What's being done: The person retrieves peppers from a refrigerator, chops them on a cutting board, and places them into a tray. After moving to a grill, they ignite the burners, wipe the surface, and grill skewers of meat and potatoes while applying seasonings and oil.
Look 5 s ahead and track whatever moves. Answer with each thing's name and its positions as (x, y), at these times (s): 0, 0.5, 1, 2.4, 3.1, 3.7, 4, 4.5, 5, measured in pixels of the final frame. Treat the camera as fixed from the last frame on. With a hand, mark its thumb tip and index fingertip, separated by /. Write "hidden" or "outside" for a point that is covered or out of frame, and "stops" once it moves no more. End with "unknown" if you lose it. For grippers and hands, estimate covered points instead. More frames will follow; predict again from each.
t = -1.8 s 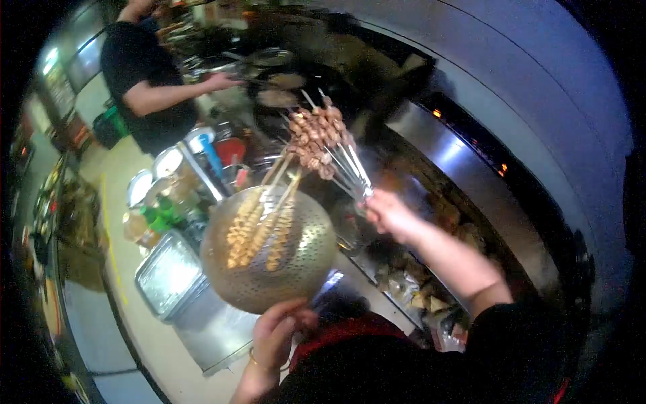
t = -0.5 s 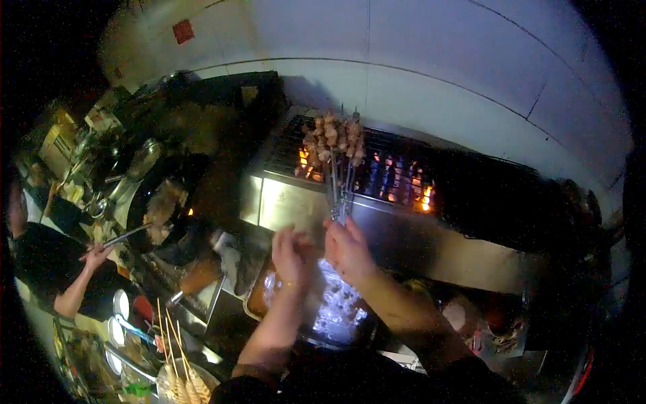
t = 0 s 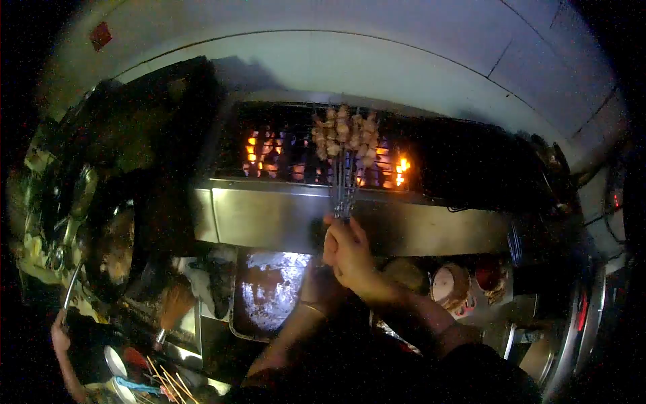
bunch of meat skewers: (344, 139) (346, 142) (342, 141) (386, 143) (355, 145) (353, 161) (313, 150) (356, 146) (334, 156)
wide basting brush: hidden hidden hidden hidden hidden hidden hidden (514, 86) (350, 132)
left hand: (310, 258)/(340, 246) (321, 254)/(349, 252) (315, 257)/(334, 262) (364, 202)/(373, 215) (334, 211)/(339, 222) (356, 177)/(348, 178) (300, 197)/(293, 189) (319, 221)/(309, 211) (313, 223)/(301, 204)
right hand: (333, 221)/(325, 223) (372, 252)/(362, 252) (417, 297)/(415, 291) (578, 208)/(574, 207) (579, 203)/(576, 207) (582, 198)/(584, 207) (580, 205)/(580, 207) (554, 109)/(546, 104) (362, 139)/(352, 127)

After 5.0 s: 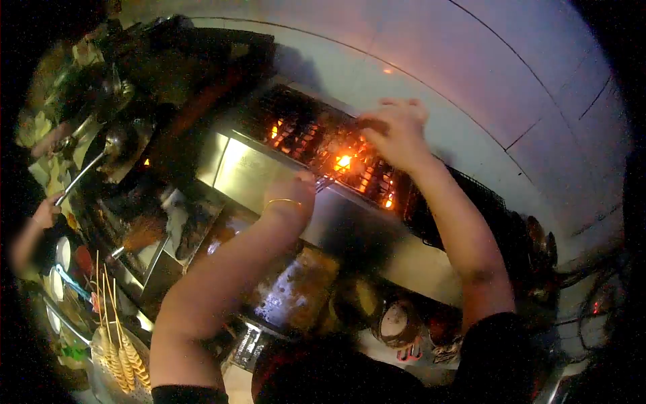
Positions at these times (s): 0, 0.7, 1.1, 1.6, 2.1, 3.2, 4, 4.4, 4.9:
bunch of meat skewers: (341, 149) (356, 150) (354, 149) (389, 167) hidden (267, 108) (277, 115) (341, 136) (344, 129)
wide basting brush: (359, 127) (363, 145) (380, 115) (416, 190) hidden hidden hidden hidden hidden
left hand: (300, 198)/(297, 179) (347, 206)/(358, 212) (350, 208)/(361, 212) (364, 213)/(372, 219) (350, 190)/(355, 203) (249, 181)/(256, 194) (268, 189)/(275, 193) (315, 198)/(322, 206) (322, 196)/(317, 207)
right hand: (368, 137)/(363, 124) (385, 170)/(382, 157) (387, 150)/(388, 134) (402, 216)/(403, 204) (561, 282)/(564, 279) (386, 321)/(389, 315) (407, 310)/(404, 309) (422, 111)/(419, 120) (390, 53)/(389, 62)

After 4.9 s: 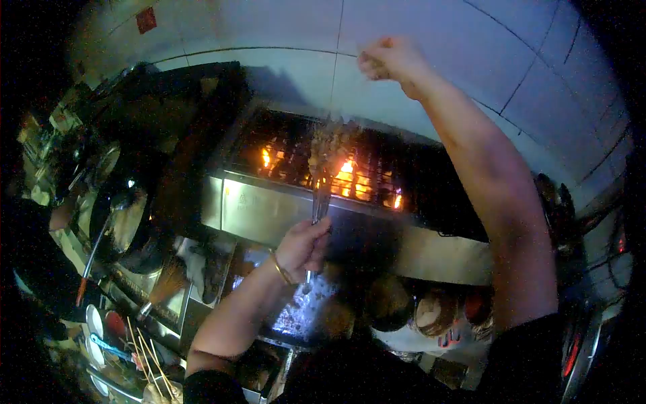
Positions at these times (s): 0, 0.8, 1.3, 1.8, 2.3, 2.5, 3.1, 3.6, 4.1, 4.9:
bunch of meat skewers: (332, 147) (322, 161) (326, 124) (349, 187) (353, 174) (370, 162) (377, 157) stops
left hand: (327, 218)/(325, 231) (331, 210)/(334, 229) (360, 198)/(374, 205) (373, 258)/(384, 260) (370, 268)/(373, 275) (385, 257)/(386, 261) (387, 220)/(391, 224) (377, 220)/(386, 218) (317, 265)/(333, 278) (310, 263)/(315, 269)
right hand: (358, 57)/(359, 65) (364, 84)/(359, 60) (427, 233)/(421, 199) (421, 328)/(424, 286) (428, 316)/(429, 310) (420, 315)/(420, 308) (456, 124)/(450, 124) (426, 92)/(428, 77) (433, 262)/(439, 245) (430, 306)/(434, 302)

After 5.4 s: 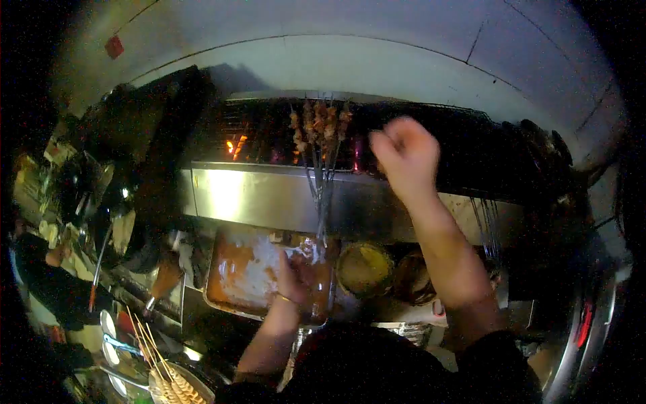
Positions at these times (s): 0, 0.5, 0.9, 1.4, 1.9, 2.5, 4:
bunch of meat skewers: (321, 127) (321, 127) (324, 133) (306, 114) (310, 129) stops
left hand: (285, 250)/(298, 260) (291, 234)/(292, 224) (334, 195)/(316, 190) (322, 194)/(331, 193) (310, 194)/(326, 186) (276, 286)/(284, 275) outside
right hand: (369, 147)/(379, 142) (411, 271)/(412, 253) (432, 294)/(429, 289) (433, 301)/(429, 294) (387, 302)/(389, 299) (373, 314)/(383, 313) (160, 351)/(156, 350)

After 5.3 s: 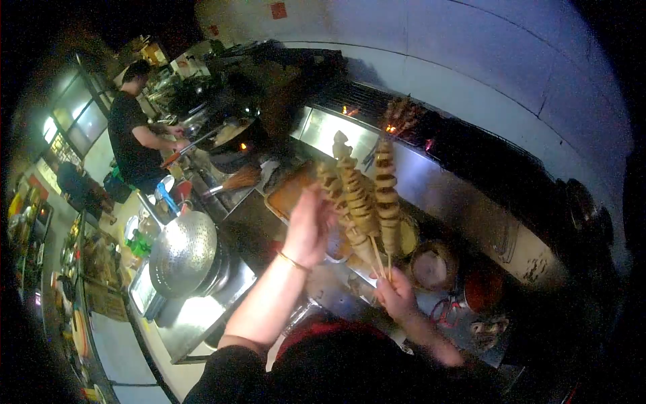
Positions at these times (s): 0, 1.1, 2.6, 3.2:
bunch of spiral-cut wooden skewers: (359, 197) (486, 141) (499, 136) (517, 177)
wide basting brush: hidden hidden (604, 220) (614, 203)
left hand: (321, 194)/(327, 188) (457, 170)/(466, 184) (467, 174)/(465, 180) (472, 170)/(478, 181)
right hand: (378, 278)/(371, 275) (467, 180)/(483, 178) (605, 229)/(606, 222) unknown

